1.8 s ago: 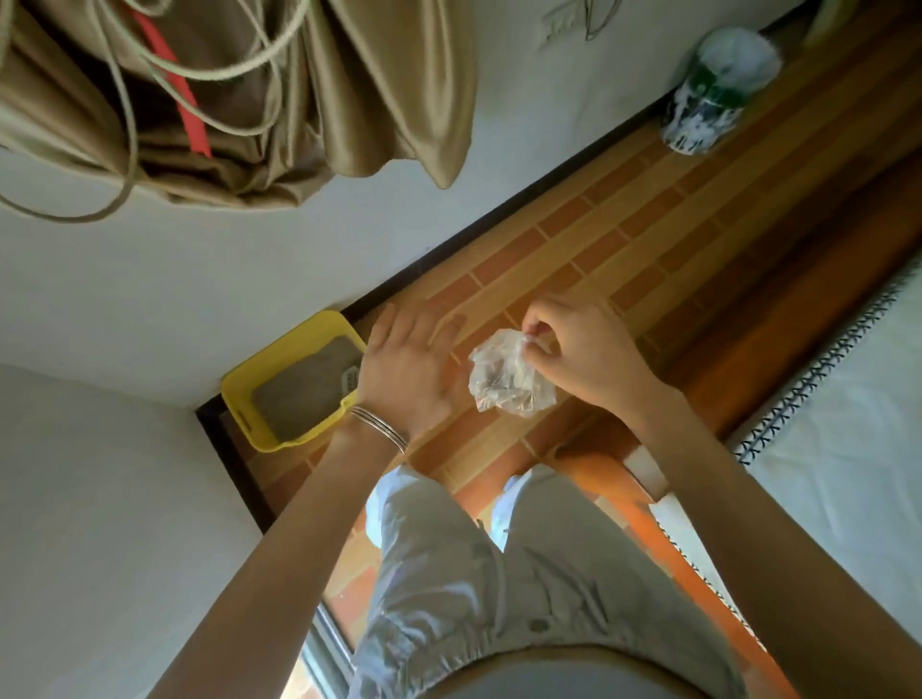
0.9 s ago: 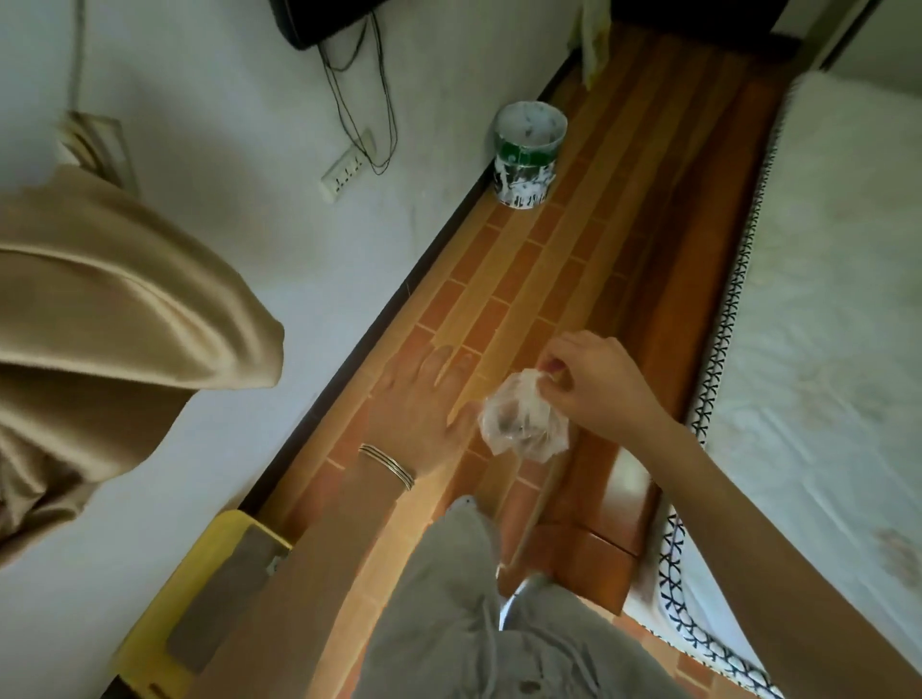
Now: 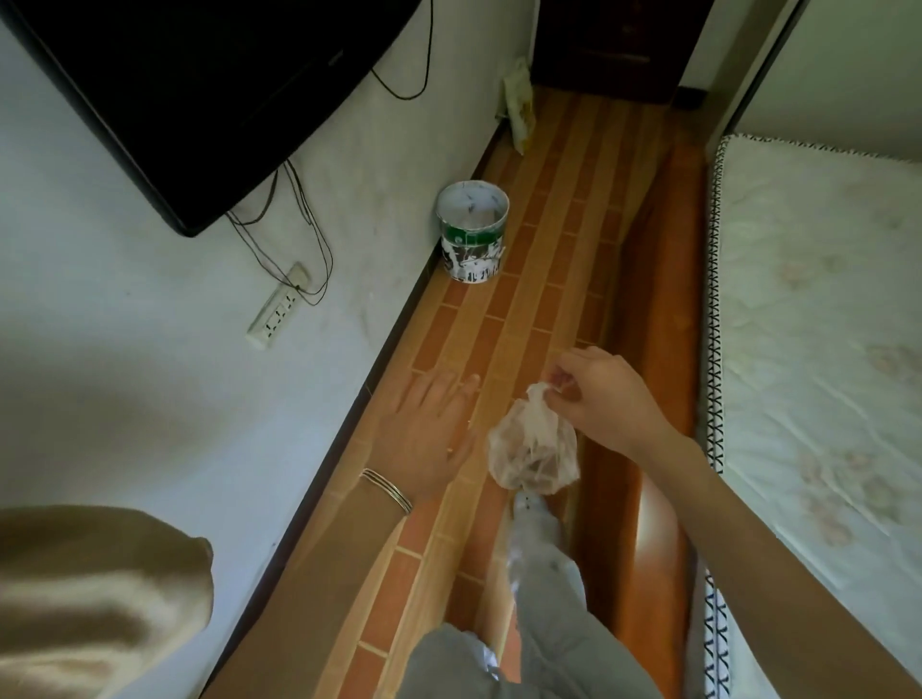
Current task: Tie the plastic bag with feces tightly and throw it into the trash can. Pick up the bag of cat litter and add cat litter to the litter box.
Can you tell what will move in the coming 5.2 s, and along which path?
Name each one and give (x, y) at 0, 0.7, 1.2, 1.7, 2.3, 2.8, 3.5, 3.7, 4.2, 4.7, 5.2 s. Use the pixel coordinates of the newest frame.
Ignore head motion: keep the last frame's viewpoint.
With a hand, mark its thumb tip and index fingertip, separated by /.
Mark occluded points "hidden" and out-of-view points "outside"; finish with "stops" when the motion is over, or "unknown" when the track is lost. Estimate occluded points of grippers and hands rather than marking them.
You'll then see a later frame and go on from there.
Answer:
small clear plastic waste bag: (533, 447) (557, 315) (564, 265) (564, 217) (543, 169) (520, 177) (476, 192) (473, 204) (485, 219) stops
left hand: (472, 427)/(469, 386) (549, 230)/(540, 203) (561, 147)/(547, 140) (555, 72)/(544, 77) (551, 44)/(536, 49) (524, 43)/(508, 52) (485, 63)/(473, 72) (478, 83)/(465, 96) (485, 68)/(472, 80) (503, 7)/(486, 9) (524, 12)/(514, 9)
right hand: (544, 391)/(550, 384) (610, 192)/(614, 191) (609, 120)/(611, 120) (602, 53)/(605, 54) (580, 14)/(579, 15) (544, 21)/(544, 22) (492, 51)/(492, 56) (489, 69)/(483, 69) (498, 59)/(490, 55) outside (546, 5)/outside

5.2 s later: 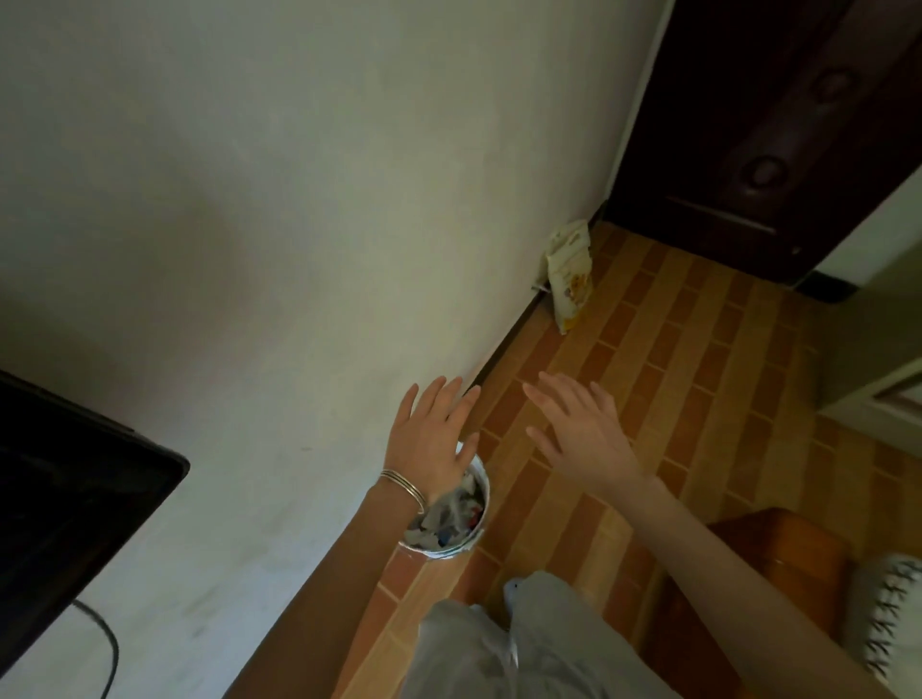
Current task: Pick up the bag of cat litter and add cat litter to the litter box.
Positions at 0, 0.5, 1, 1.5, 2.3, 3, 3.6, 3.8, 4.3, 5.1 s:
yellow and white cat litter bag: (569, 274) (569, 274) (569, 274) (569, 274) (569, 274) (569, 274) (569, 274) (569, 274) (569, 274) (580, 256)
left hand: (475, 433)/(470, 394) (597, 379)/(587, 348) (712, 291)/(707, 255) (724, 220)/(710, 200) (719, 152)/(702, 145) (712, 137)/(687, 138) (644, 132)/(624, 134) (630, 163)/(610, 152) (581, 229)/(560, 221) (576, 234)/(570, 235)
right hand: (530, 425)/(529, 386) (659, 367)/(652, 329) (794, 266)/(784, 233) (793, 206)/(785, 177) (770, 134)/(758, 114) (745, 114)/(728, 99) (665, 112)/(647, 100) (645, 131)/(626, 120) (596, 210)/(579, 200) (595, 213)/(592, 212)

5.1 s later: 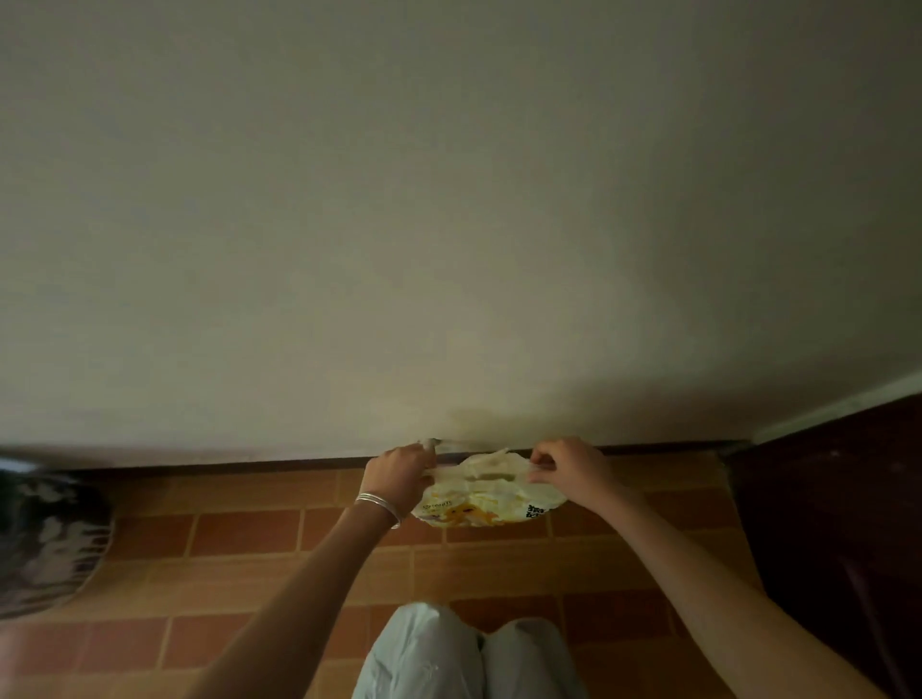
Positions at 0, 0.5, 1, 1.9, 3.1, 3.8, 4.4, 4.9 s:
yellow and white cat litter bag: (487, 491) (453, 476) outside hidden hidden hidden hidden hidden
left hand: (432, 469)/(434, 456) (303, 408)/(299, 396) unknown
right hand: (523, 475)/(529, 465) (555, 390)/(591, 383) unknown

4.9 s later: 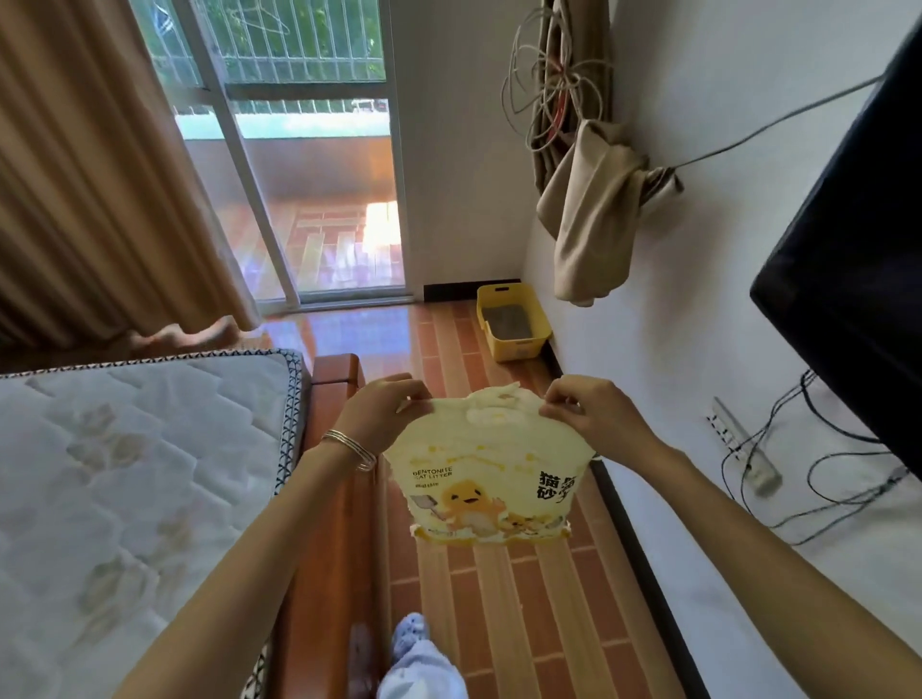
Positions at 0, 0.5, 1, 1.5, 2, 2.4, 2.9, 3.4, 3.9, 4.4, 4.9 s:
yellow and white cat litter bag: (488, 467) (427, 329) (442, 280) (445, 212) (428, 180) (430, 166) (436, 144) (430, 147) (428, 186) (446, 263) (470, 292)
left hand: (430, 402)/(427, 406) (392, 286)/(391, 290) (414, 235)/(414, 240) (420, 192)/(419, 197) (410, 153)/(411, 159) (416, 143)/(415, 151) (425, 125)/(425, 137) (427, 132)/(426, 142) (433, 175)/(432, 179) (450, 253)/(450, 256) (481, 275)/(487, 270)
right hand: (538, 409)/(548, 413) (470, 294)/(479, 297) (475, 241)/(483, 243) (472, 196)/(476, 197) (455, 156)/(460, 160) (455, 148)/(459, 152) (459, 131)/(462, 136) (450, 140)/(451, 143) (442, 188)/(443, 191) (458, 267)/(458, 269) (483, 296)/(504, 293)

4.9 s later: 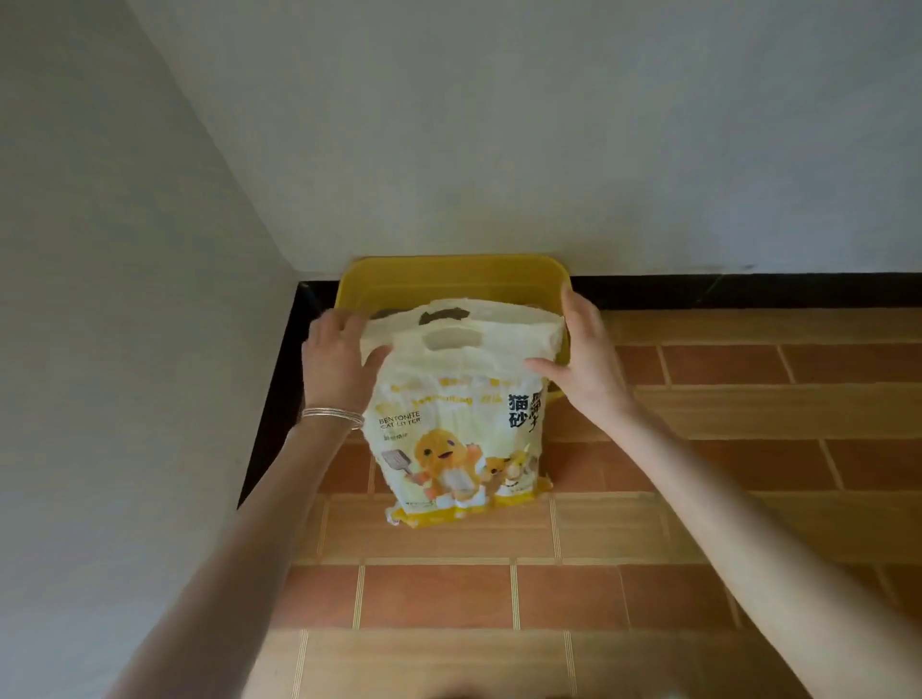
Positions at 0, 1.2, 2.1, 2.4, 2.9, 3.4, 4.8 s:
yellow and white cat litter bag: (461, 411) (454, 393) (447, 388) (441, 416) (443, 433) (444, 435) (452, 448)
left hand: (384, 348)/(369, 320) (440, 532)/(413, 473) (417, 509)/(389, 459) (415, 508)/(378, 456) (412, 481)/(374, 432) (399, 458)/(381, 419) (410, 458)/(390, 426)
right hand: (524, 363)/(560, 287) (499, 513)/(523, 448) (499, 485)/(517, 437) (503, 478)/(520, 435) (506, 444)/(516, 411) (502, 427)/(505, 415) (511, 436)/(510, 431)

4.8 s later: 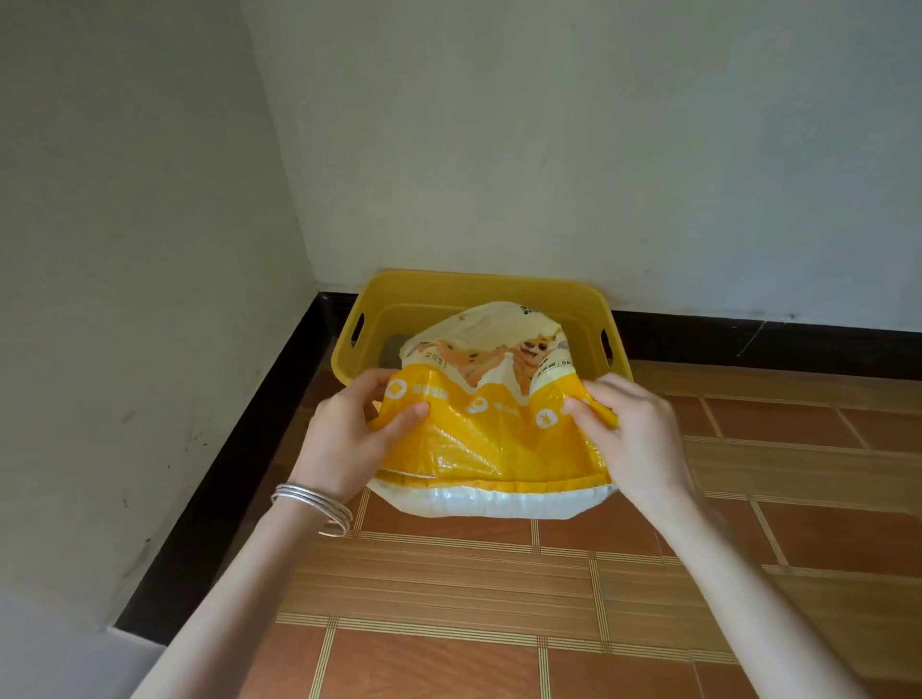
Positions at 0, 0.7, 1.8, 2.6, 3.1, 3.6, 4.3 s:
yellow and white cat litter bag: (490, 406) (492, 421) (513, 436) (506, 445) (494, 446) (498, 444) (510, 472)
left hand: (436, 401)/(412, 372) (429, 431)/(411, 398) (442, 455)/(434, 441) (459, 466)/(438, 424) (447, 448)/(422, 412) (456, 414)/(412, 383) (463, 411)/(411, 379)
right hand: (566, 398)/(564, 396) (574, 424)/(577, 430) (597, 462)/(586, 469) (562, 505)/(580, 457) (547, 441)/(570, 399) (534, 392)/(553, 352) (551, 421)/(565, 376)

